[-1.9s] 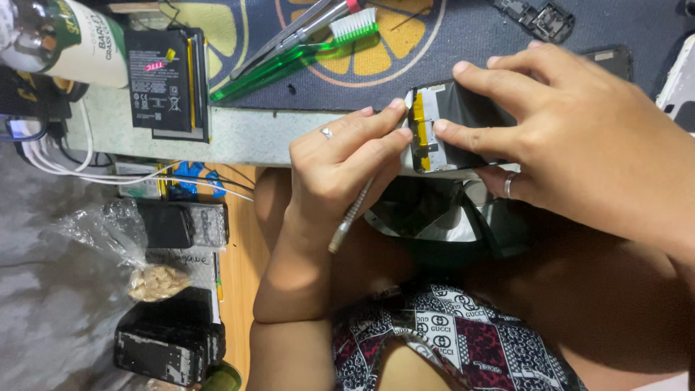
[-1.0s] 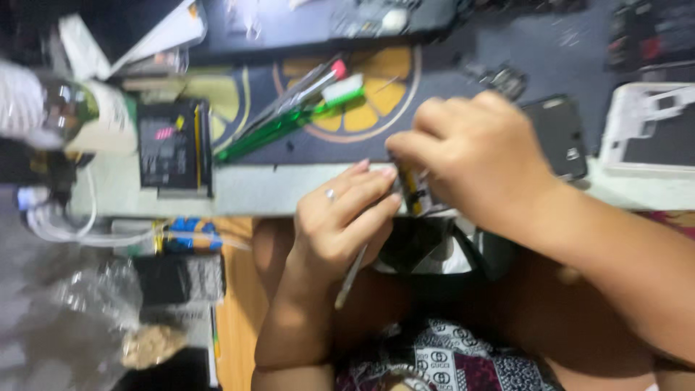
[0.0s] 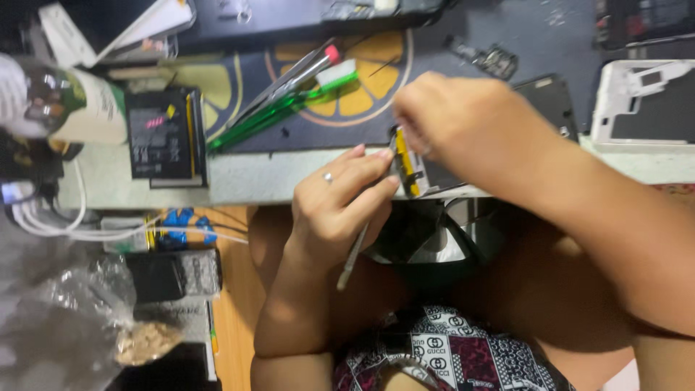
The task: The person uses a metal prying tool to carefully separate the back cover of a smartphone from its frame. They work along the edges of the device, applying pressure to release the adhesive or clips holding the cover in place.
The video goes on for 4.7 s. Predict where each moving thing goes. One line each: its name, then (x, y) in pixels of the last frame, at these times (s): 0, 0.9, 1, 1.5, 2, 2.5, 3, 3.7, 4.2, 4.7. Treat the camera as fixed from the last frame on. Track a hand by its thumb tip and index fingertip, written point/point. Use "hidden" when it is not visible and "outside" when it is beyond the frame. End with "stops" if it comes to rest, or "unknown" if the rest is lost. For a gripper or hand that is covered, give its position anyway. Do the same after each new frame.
metal prying tool: (364, 228) (359, 217) (358, 217) (360, 225) (365, 223) (332, 222) (353, 222) (353, 222) (351, 234) (353, 240)
black smartphone panel with yellow tape: (486, 138) (470, 137) (471, 136) (472, 145) (472, 145) (482, 128) (485, 126) (483, 126) (469, 131) (469, 124)
small black plastic phone part: (484, 58) (484, 58) (484, 58) (473, 70) (397, 70) (390, 66) stops
left hand: (387, 187)/(391, 178) (376, 183)/(383, 166) (375, 183)/(380, 167) (376, 186)/(382, 172) (380, 187)/(385, 170) (366, 181)/(358, 170) (379, 179)/(378, 171) (377, 180)/(378, 166) (373, 193)/(375, 185) (377, 196)/(378, 184)
right hand: (410, 138)/(411, 116) (453, 196)/(427, 140) (456, 194)/(427, 144) (475, 94)/(483, 75) (427, 96)/(422, 75) (455, 195)/(423, 146) (458, 196)/(426, 149) (463, 191)/(421, 152) (469, 188)/(417, 165) (447, 193)/(403, 164)

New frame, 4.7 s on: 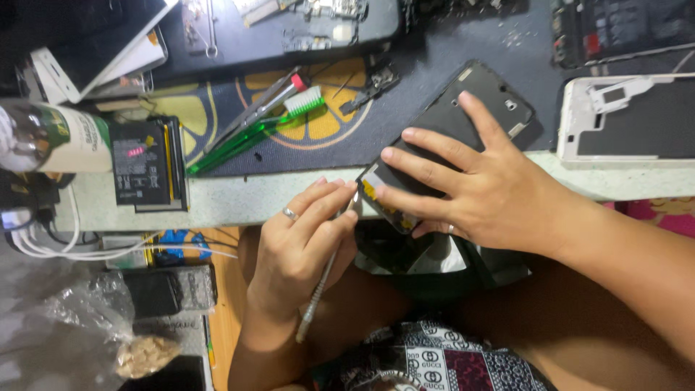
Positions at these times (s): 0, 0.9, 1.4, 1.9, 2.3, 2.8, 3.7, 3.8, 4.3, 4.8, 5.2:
metal prying tool: (328, 267) (325, 257) (326, 254) (325, 255) (320, 250) (318, 246) (322, 245) (321, 247) (316, 249) (318, 251) (326, 255)
left hand: (353, 222)/(351, 211) (345, 215)/(341, 205) (345, 214)/(342, 203) (345, 213)/(342, 204) (342, 206)/(339, 202) (343, 205)/(339, 200) (344, 203)/(344, 198) (343, 199)/(346, 195) (340, 210)/(336, 202) (345, 214)/(340, 204) (353, 208)/(353, 207)
right hand: (427, 215)/(379, 188) (422, 209)/(372, 198) (415, 217)/(371, 200) (416, 212)/(371, 202) (414, 216)/(371, 198) (428, 215)/(370, 195) (412, 221)/(368, 196) (412, 223)/(368, 198) (418, 213)/(372, 198) (397, 227)/(372, 178) (377, 185)/(361, 178)

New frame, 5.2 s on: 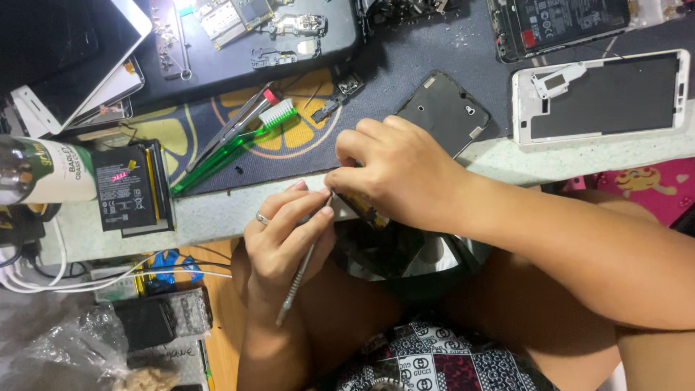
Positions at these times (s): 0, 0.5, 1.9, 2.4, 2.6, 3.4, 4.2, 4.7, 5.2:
metal prying tool: (307, 257) (299, 265) (294, 253) (307, 257) (308, 246) (307, 264) (315, 256) (316, 255) (286, 250)
left hand: (330, 211)/(329, 210) (327, 216)/(322, 216) (323, 210)/(313, 207) (331, 220)/(326, 207) (326, 216)/(322, 203) (332, 224)/(325, 209) (332, 218)/(326, 201) (333, 222)/(329, 199) (318, 208)/(317, 205)
right hand: (351, 188)/(335, 182) (349, 187)/(348, 183) (404, 221)/(362, 186) (403, 205)/(363, 186) (404, 203)/(362, 188) (396, 210)/(367, 190) stops

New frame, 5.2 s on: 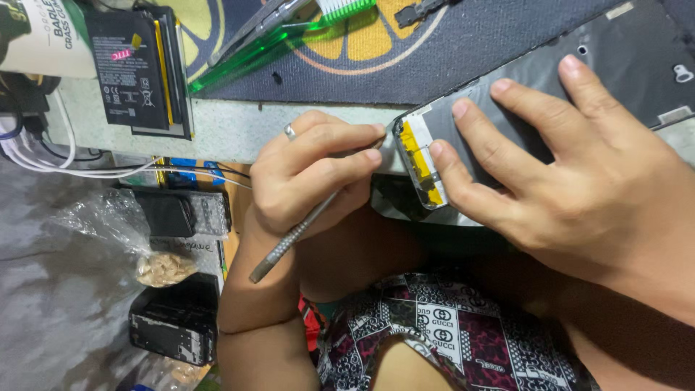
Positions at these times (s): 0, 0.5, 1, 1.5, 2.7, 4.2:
metal prying tool: (323, 205) (330, 202) (352, 223) (359, 218) (346, 224) (346, 216)
black smartphone panel with yellow tape: (546, 104) (547, 101) (548, 87) (548, 86) (546, 89) (542, 89)
left hand: (373, 155)/(374, 153) (380, 152)/(378, 148) (386, 175)/(392, 163) (394, 171)/(396, 161) (392, 175)/(393, 163) (385, 164)/(399, 149)
right hand: (478, 185)/(452, 144) (482, 179)/(450, 144) (506, 176)/(453, 147) (503, 171)/(452, 143) (504, 174)/(448, 151) (504, 167)/(447, 151)

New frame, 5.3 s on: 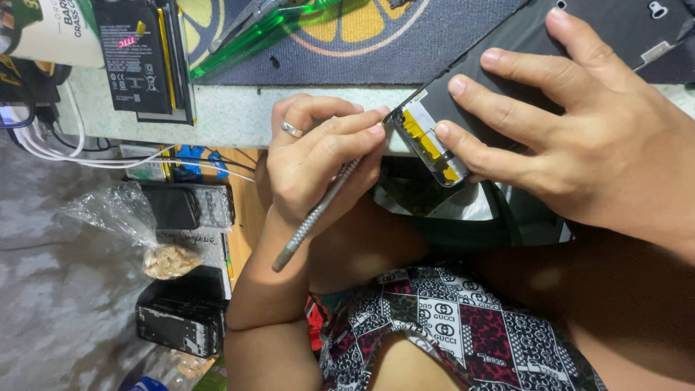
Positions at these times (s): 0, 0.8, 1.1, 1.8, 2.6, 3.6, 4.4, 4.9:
metal prying tool: (332, 190) (334, 185) (336, 188) (338, 188) (351, 185) (354, 178) (371, 167) (377, 162)
left hand: (386, 136)/(375, 133) (385, 142)/(381, 133) (388, 139)/(383, 130) (381, 143)/(385, 133) (390, 137)/(399, 126) (394, 134)/(403, 122) (406, 130)/(425, 104) (414, 125)/(425, 99)
right hand: (499, 145)/(442, 125) (505, 145)/(446, 123) (500, 146)/(441, 124) (499, 145)/(438, 123) (487, 156)/(439, 126) (487, 161)/(442, 125) (494, 150)/(444, 125) (480, 161)/(449, 122)

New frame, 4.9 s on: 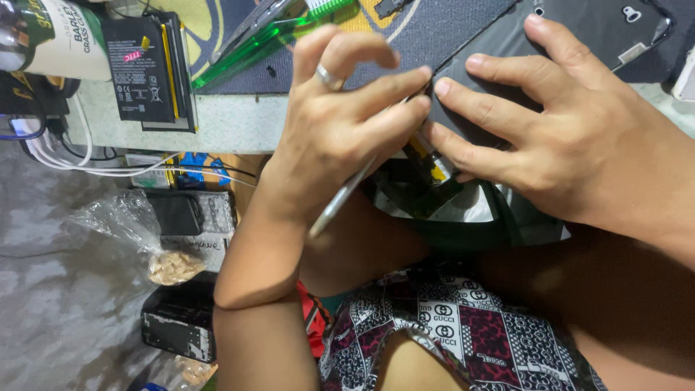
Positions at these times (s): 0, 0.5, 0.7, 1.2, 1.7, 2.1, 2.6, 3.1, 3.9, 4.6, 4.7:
metal prying tool: (370, 163) (374, 161) (370, 160) (379, 152) (350, 155) (362, 149) (363, 154) (363, 163) (371, 154) (324, 180) (321, 183)
left hand: (406, 127)/(415, 102) (417, 123)/(427, 100) (418, 124)/(425, 99) (428, 120)/(449, 81) (415, 108)/(417, 96) (417, 111)/(421, 89) (413, 114)/(420, 96) (416, 121)/(424, 103) (429, 108)/(439, 91) (381, 139)/(377, 120) (375, 145)/(371, 127)
right hand: (471, 162)/(440, 124) (477, 154)/(440, 138) (477, 161)/(445, 131) (498, 158)/(455, 134) (495, 157)/(443, 134) (497, 154)/(444, 130) (499, 152)/(443, 129) (492, 163)/(448, 131) (483, 169)/(450, 138) (491, 152)/(435, 126) (489, 151)/(432, 125)

